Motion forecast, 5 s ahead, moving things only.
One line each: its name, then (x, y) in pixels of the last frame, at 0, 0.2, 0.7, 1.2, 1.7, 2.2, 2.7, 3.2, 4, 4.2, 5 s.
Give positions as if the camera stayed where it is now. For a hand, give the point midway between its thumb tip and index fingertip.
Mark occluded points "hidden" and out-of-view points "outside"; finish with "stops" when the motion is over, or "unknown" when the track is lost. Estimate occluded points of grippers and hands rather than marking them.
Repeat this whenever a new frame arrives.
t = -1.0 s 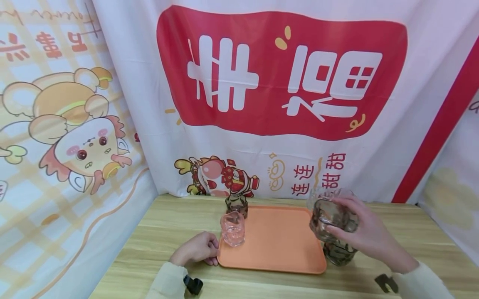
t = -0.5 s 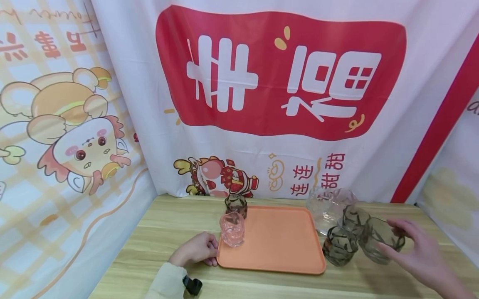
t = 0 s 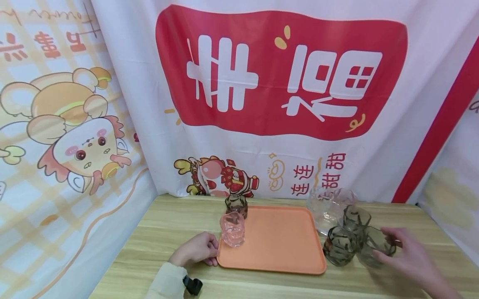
smoky gray glass cup: (236, 205) (236, 205) (236, 205) (236, 205) (236, 205) (236, 205) (236, 205) (236, 205) (237, 204) (239, 204) (266, 207)
right hand: (371, 241) (367, 241) (364, 240) (364, 238) (351, 229) (317, 226) (272, 212) (243, 205) (233, 202) (234, 202) (259, 200)

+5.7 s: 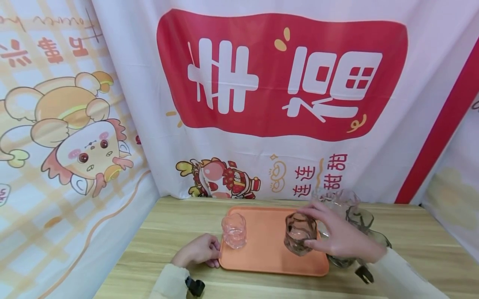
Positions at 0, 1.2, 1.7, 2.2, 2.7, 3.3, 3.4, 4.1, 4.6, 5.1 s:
smoky gray glass cup: (300, 233) (354, 280) (352, 276) (344, 281) stops
right hand: (295, 225) (349, 272) (349, 270) (351, 270) (341, 260) (291, 241) (281, 234) (245, 219) (229, 223) (229, 224)

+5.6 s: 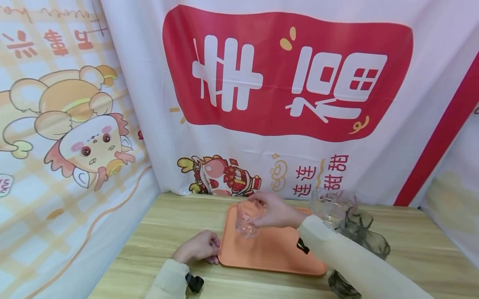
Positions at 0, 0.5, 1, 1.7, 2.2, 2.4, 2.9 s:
clear pinkish glass cup: (249, 219) (281, 216) (334, 238) (402, 277) (393, 281) (390, 281) (384, 281)
right hand: (245, 212) (277, 209) (326, 231) (395, 272) (386, 274) (381, 275) (376, 275)

